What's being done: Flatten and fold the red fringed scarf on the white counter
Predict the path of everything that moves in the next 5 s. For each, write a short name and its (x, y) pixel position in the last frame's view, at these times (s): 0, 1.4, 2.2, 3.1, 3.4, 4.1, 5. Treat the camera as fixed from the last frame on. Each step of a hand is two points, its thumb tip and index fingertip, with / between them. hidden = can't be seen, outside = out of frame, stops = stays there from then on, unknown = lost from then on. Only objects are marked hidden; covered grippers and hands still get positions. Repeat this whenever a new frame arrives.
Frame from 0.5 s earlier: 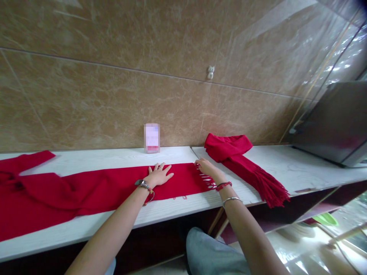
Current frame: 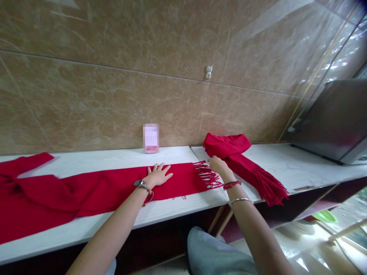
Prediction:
right hand: (211, 164)/(206, 164) (203, 169)/(198, 171) (215, 172)/(212, 176) (220, 171)/(216, 173) (207, 175)/(202, 177) (209, 172)/(204, 174) (217, 170)/(212, 172)

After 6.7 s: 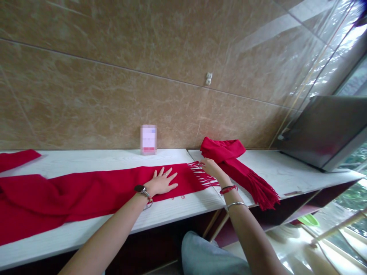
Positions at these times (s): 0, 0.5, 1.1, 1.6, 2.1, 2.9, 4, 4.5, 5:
long red fringed scarf: (110, 189) (109, 190) (110, 190) (110, 191) (109, 191) (109, 191) (94, 193) (93, 194) (80, 195)
right hand: (202, 166)/(198, 166) (203, 167)/(200, 167) (193, 168)/(193, 164) (192, 167)/(189, 164) (190, 167)/(189, 166) (187, 170)/(186, 164) (146, 187)/(145, 176) (182, 179)/(178, 173) (127, 205)/(122, 191)

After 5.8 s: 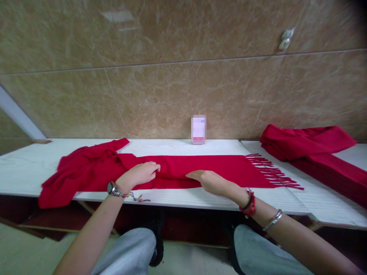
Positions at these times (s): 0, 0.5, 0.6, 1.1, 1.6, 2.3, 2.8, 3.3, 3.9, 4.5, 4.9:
left hand: (153, 173)/(157, 175) (147, 188)/(155, 189) (148, 185)/(155, 187) (148, 191)/(155, 194) (148, 191)/(158, 193) (187, 185)/(186, 171) (190, 183)/(187, 166) (191, 183)/(187, 167) (194, 167)/(193, 159) (194, 168)/(191, 159) (195, 168)/(190, 158)
right hand: (201, 179)/(184, 176) (199, 186)/(196, 189) (199, 185)/(196, 188) (201, 189)/(199, 193) (203, 190)/(201, 195) (203, 190)/(194, 179) (195, 182)/(192, 168) (235, 182)/(225, 179) (198, 161)/(197, 153) (240, 159)/(238, 155) (219, 155)/(218, 147)

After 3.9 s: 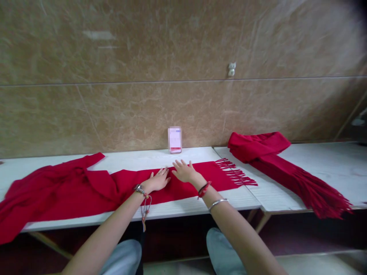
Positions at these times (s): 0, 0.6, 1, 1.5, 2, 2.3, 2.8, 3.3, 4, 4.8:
long red fringed scarf: (134, 183) (133, 184) (133, 184) (130, 186) (126, 190) (125, 191) (123, 192) (123, 193) (127, 191) (130, 190)
left hand: (170, 177)/(170, 170) (170, 178)/(169, 170) (171, 178)/(167, 169) (164, 181)/(161, 172) (119, 182)/(121, 172) (99, 191)/(114, 181) (79, 174)/(89, 172) (81, 197)/(91, 198) (138, 185)/(137, 176) (147, 180)/(147, 172)
right hand: (173, 172)/(173, 164) (213, 165)/(212, 162) (192, 164)/(193, 156) (172, 183)/(172, 173) (141, 196)/(141, 181) (141, 198)/(141, 185) (142, 196)/(141, 188) (142, 196)/(141, 187) (141, 201)/(143, 184) (154, 185)/(157, 173)

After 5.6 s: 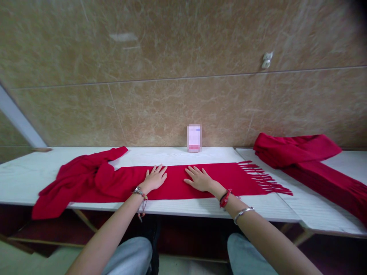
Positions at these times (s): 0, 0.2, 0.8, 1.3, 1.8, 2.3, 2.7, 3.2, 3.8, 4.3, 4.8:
right hand: (184, 180)/(185, 169) (210, 176)/(208, 169) (183, 174)/(184, 165) (229, 168)/(227, 165) (218, 165)/(219, 156) (236, 182)/(230, 179) (224, 170)/(225, 161) (199, 173)/(199, 166) (173, 178)/(175, 166) (165, 176)/(167, 164) (171, 174)/(174, 163)

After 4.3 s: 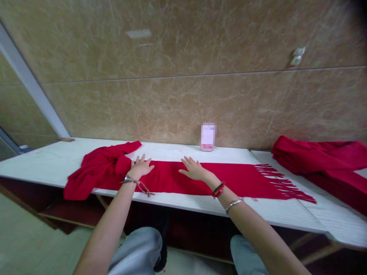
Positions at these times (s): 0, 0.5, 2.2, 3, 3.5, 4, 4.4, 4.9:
left hand: (154, 165)/(151, 159) (172, 172)/(170, 163) (192, 179)/(191, 168) (201, 188)/(211, 185) (206, 182)/(208, 185) (204, 186)/(208, 189) (208, 189)/(210, 192) (205, 192)/(216, 192)
right hand: (179, 171)/(181, 160) (185, 170)/(187, 160) (214, 190)/(204, 183) (231, 194)/(220, 186) (225, 186)/(225, 189) (228, 190)/(230, 193) (228, 191)/(229, 194) (243, 195)/(231, 196)

